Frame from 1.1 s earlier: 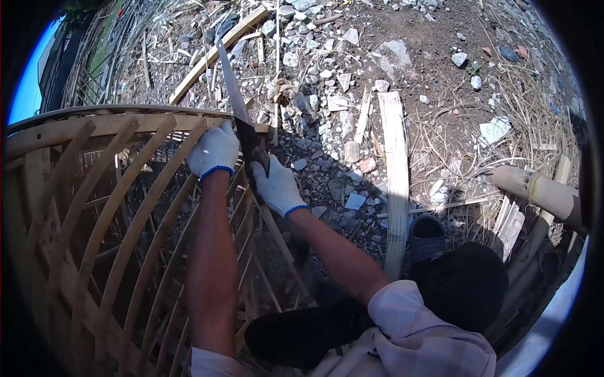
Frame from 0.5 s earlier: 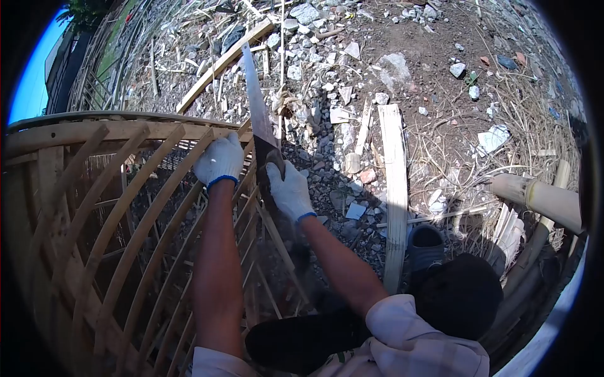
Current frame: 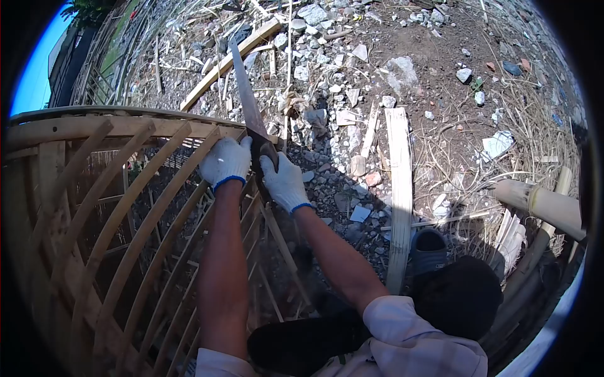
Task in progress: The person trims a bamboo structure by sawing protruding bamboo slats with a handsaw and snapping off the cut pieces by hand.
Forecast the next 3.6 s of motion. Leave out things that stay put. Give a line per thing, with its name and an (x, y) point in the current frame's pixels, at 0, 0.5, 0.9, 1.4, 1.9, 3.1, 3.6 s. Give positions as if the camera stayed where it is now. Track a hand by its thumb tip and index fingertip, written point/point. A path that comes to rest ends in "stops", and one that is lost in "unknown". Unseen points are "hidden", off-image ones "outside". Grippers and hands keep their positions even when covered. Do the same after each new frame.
handsaw: (254, 119) (262, 175) (303, 183) (311, 189) stops
left hand: (247, 138)/(229, 151) (243, 146)/(230, 153) (241, 143)/(230, 150) (240, 136)/(229, 151) (239, 136)/(232, 153) (247, 159)/(234, 151) (305, 330)/(297, 311)
right hand: (263, 158)/(271, 161) (273, 218)/(280, 215) (304, 227)/(303, 226) (265, 119)/(261, 103) (260, 132)/(268, 120) (282, 272)/(288, 263) (285, 198)/(293, 193)

